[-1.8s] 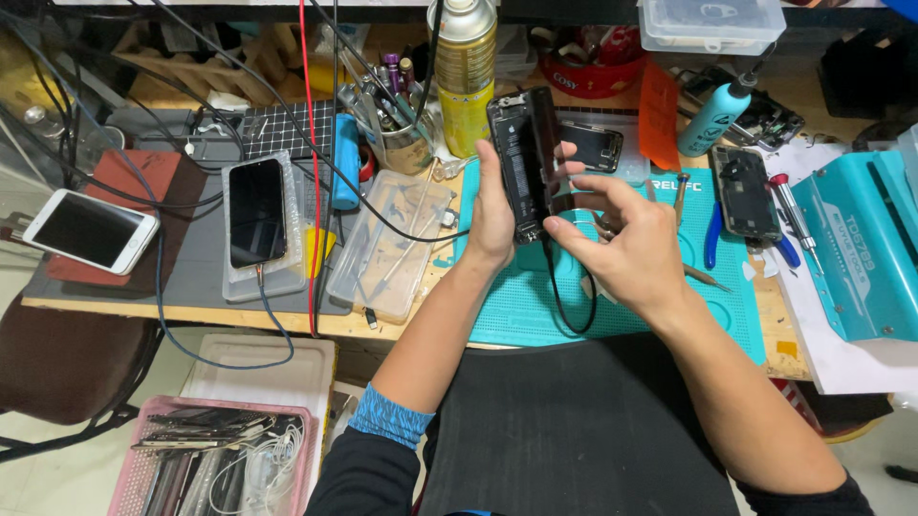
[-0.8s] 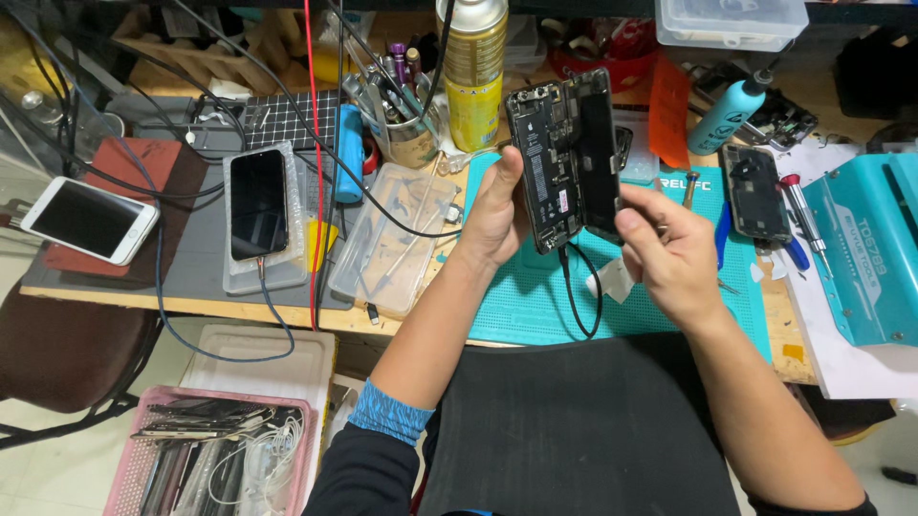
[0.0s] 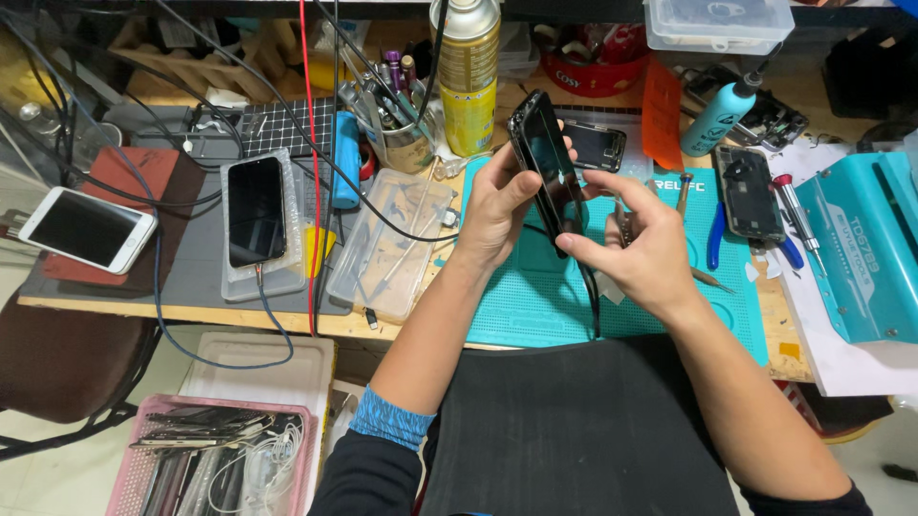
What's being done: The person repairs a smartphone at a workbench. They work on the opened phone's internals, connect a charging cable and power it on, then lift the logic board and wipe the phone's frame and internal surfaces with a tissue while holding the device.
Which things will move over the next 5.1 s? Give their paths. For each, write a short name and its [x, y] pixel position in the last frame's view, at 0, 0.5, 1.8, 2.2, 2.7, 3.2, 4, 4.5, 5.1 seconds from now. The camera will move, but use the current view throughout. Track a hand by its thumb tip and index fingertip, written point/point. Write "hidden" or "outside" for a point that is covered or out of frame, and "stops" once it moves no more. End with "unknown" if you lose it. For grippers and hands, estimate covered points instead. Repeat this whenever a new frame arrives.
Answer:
black smartphone with green screen line: [546, 169] [556, 175] [543, 172] [520, 161] [518, 163] stops
black charging cable: [595, 330] [596, 332] [582, 337] [553, 336] stops
metal tweezers: [622, 226] [612, 232] [603, 229] [606, 263] [630, 228] [621, 212] [618, 213] stops
left hand: [531, 178]/[553, 130] [541, 200]/[562, 139] [495, 142]/[569, 137] [464, 128]/[555, 134] [462, 132]/[548, 127] [458, 137]/[554, 139] stops
right hand: [564, 244]/[583, 176] [565, 255]/[586, 169] [552, 252]/[583, 167] [553, 252]/[570, 205] [571, 230]/[574, 219] [577, 228]/[574, 228] [568, 229]/[565, 228] stops

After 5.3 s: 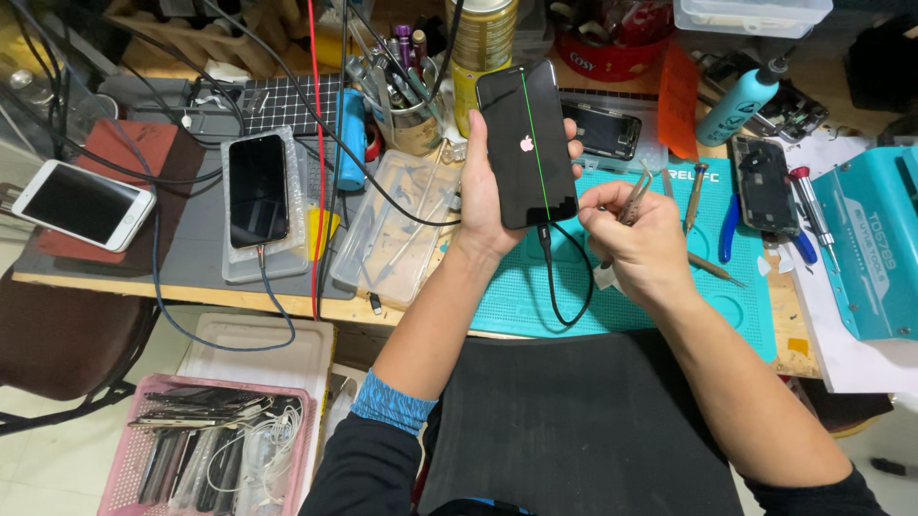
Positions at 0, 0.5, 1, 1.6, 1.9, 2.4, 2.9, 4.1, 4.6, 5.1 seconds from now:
black smartphone with green screen line: [526, 143] [525, 140] [539, 145] [557, 162] [587, 175] [631, 187] [626, 197] [585, 219] [568, 211] [415, 182]
black charging cable: [568, 324] [561, 323] [560, 327] [560, 336] [552, 342] [569, 337] [580, 352] [559, 377] [560, 365] [488, 352]
metal tweezers: [631, 201] [585, 215] [606, 215] [665, 161] [654, 204] [670, 228] stops
white tissue: [605, 277] [605, 277] [605, 277] [605, 277] [605, 277] [633, 278] [652, 142] [565, 131] [557, 177] [617, 196]
left hand: [466, 111]/[560, 112] [466, 110]/[557, 109] [486, 112]/[568, 100] [512, 118]/[594, 138] [547, 125]/[625, 150] [606, 131]/[668, 166] [591, 145]/[645, 157] [544, 174]/[601, 196] [531, 171]/[593, 183] [362, 149]/[445, 144]
right hand: [584, 214]/[582, 209] [534, 235]/[570, 166] [566, 205]/[584, 160] [651, 172]/[656, 144] [651, 227]/[663, 209] [628, 263]/[637, 251] [664, 161]/[666, 142] [588, 162]/[589, 144] [598, 203]/[582, 189] [638, 201]/[627, 171]

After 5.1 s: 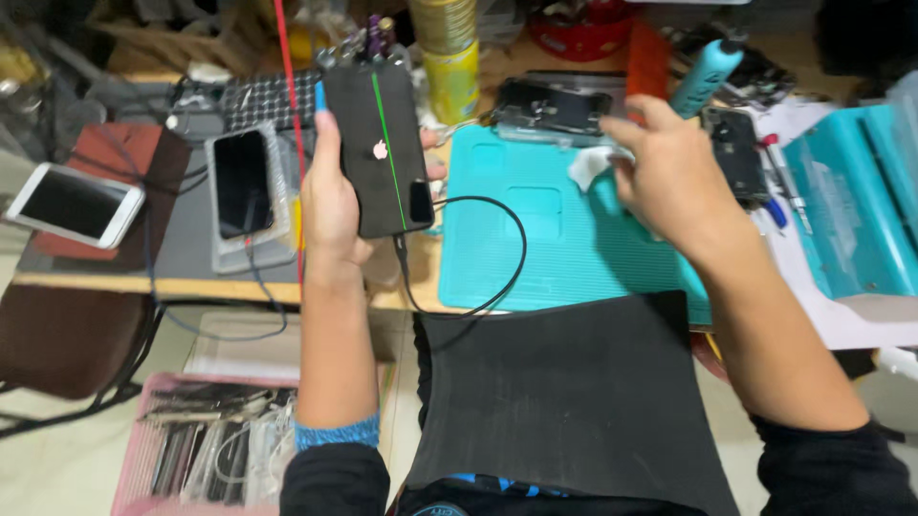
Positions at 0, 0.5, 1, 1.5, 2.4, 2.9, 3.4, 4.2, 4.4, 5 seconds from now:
black smartphone with green screen line: [379, 149] [337, 189] [267, 218] [328, 191] [328, 169] [346, 155] [305, 163] [398, 185] [393, 178] [407, 162]
black charging cable: [459, 315] [406, 369] [355, 401] [397, 416] [368, 374] [390, 344] [290, 455] [344, 333] [340, 346] hidden
white tissue: [590, 166] [602, 147] stops
empty clear plastic box: [376, 214] [376, 214] [372, 204] [476, 216] [414, 216] [380, 222] [388, 237] [410, 219] [412, 214] [416, 201]
left hand: [323, 116]/[406, 111] [306, 160]/[330, 159] [226, 186]/[263, 170] [287, 151]/[324, 144] [291, 131]/[322, 125] [317, 124]/[339, 131] [268, 126]/[301, 137] [407, 187]/[365, 134] [417, 205]/[354, 118] [500, 128]/[501, 66]
right hand: [601, 162]/[587, 132] [438, 170]/[445, 157] [387, 157]/[403, 139] [507, 157]/[510, 134] [438, 156]/[445, 145] [418, 184]/[439, 167] [370, 398]/[371, 392] [454, 161]/[447, 140] [453, 163]/[448, 137] [592, 122]/[619, 53]

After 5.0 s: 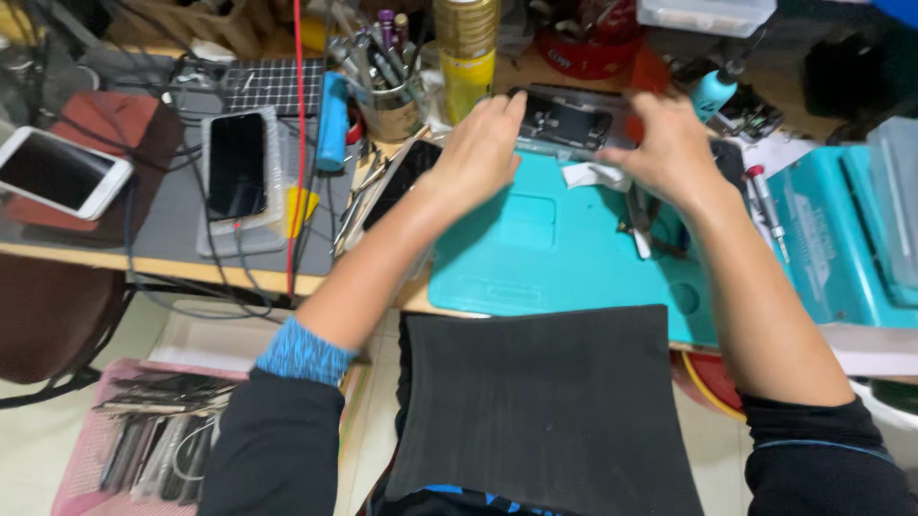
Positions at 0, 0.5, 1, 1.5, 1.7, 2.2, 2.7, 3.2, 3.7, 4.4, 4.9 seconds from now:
metal tweezers: [637, 225] [637, 225] [637, 225] [637, 225] [637, 225] [637, 225] [637, 225] [637, 225] [637, 225] [637, 225] [650, 195]
white tissue: [594, 176] [594, 176] [594, 176] [594, 176] [594, 176] [594, 176] [594, 176] [594, 176] [594, 176] [564, 171] [607, 185]
detached black phone screen assembly: [564, 122] [573, 107] [587, 91] [617, 71] [626, 55] [632, 57] [613, 98] [567, 116] [554, 112] stops
left hand: [513, 153]/[520, 98] [528, 127]/[552, 72] [548, 112]/[571, 28] [552, 120]/outside [541, 138]/[542, 57] [540, 146]/[566, 40] [554, 153]/[543, 92] [531, 166]/[517, 121] [532, 174]/[518, 126] [631, 198]/[633, 195] [620, 180]/[631, 166]
right hand: [597, 156]/[627, 97] [590, 134]/[601, 64] [597, 125]/[601, 45] [630, 113]/[660, 61] [621, 89]/[645, 84] [629, 96]/[657, 74] [635, 138]/[663, 78] [597, 151]/[594, 89] [581, 150]/[578, 92] [700, 229]/[702, 214] [681, 205]/[683, 211]

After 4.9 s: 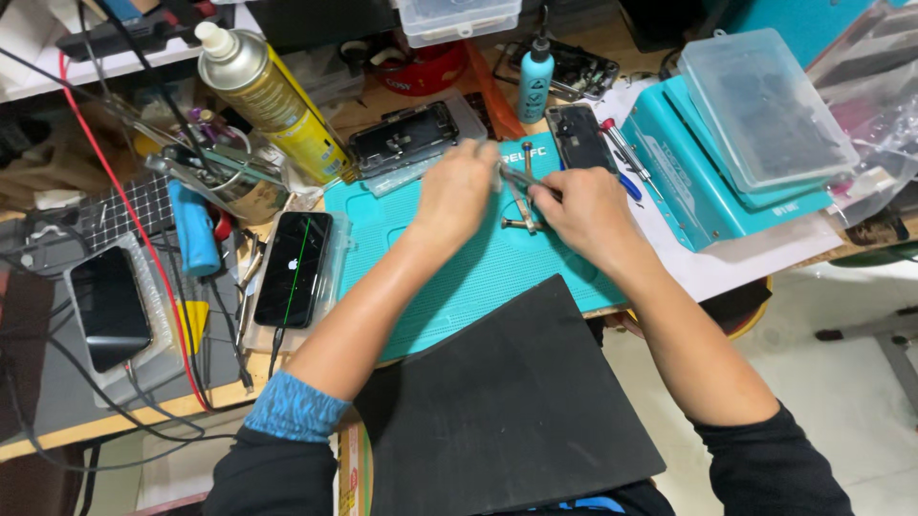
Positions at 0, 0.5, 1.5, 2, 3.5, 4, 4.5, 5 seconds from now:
metal tweezers: [521, 181] [507, 171] [419, 167] [419, 167] [419, 167] [419, 167] hidden hidden
white tissue: [479, 186] [528, 187] [503, 170] stops
clear hinged phone storage box: [766, 109] [766, 109] [720, 83] [601, 80] [387, 224] [404, 250] [402, 240] [399, 243]
gold iPhone body without screen: hidden hidden hidden [607, 99] [380, 237] [396, 261] [374, 252] [374, 252]
left hand: [477, 183]/[482, 165] [507, 176]/[510, 148] [651, 137]/[651, 143] [584, 108]/[593, 104] [389, 172]/[409, 174] [396, 216]/[396, 185] [367, 235]/[363, 203] [361, 225]/[365, 210]
right hand: [533, 190]/[541, 193] [559, 165]/[573, 160] [691, 139]/[793, 61] [590, 163]/[670, 62] [445, 259]/[394, 174] [462, 279]/[418, 192] [418, 129]/[426, 96] [435, 157]/[434, 125]

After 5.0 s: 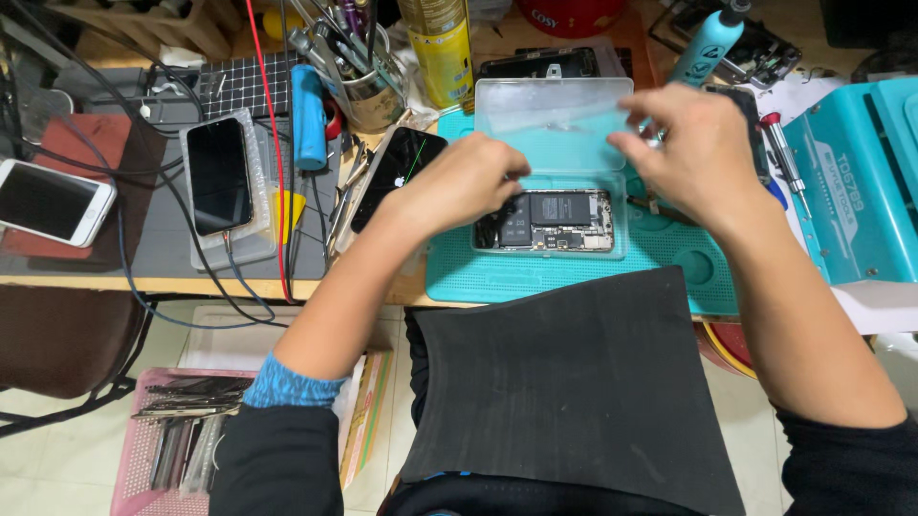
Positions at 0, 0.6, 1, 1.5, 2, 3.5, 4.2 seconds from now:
gold iPhone body without screen: [544, 222] [532, 224] [538, 223] [532, 224] [541, 227] [532, 119] [546, 109]
small black flex cable part: hidden hidden [483, 226] [517, 214] [601, 124] [579, 141] [586, 141]
left hand: [514, 188]/[520, 174] [527, 191]/[532, 182] [523, 187]/[528, 179] [530, 191]/[532, 184] [535, 198]/[537, 191] [505, 92]/[570, 131] [516, 87]/[579, 116]
right hand: [614, 141]/[624, 108] [520, 252]/[525, 236] [484, 245]/[508, 241] [533, 219]/[534, 227] [618, 135]/[621, 135] [615, 151]/[590, 139] [606, 163]/[589, 153]

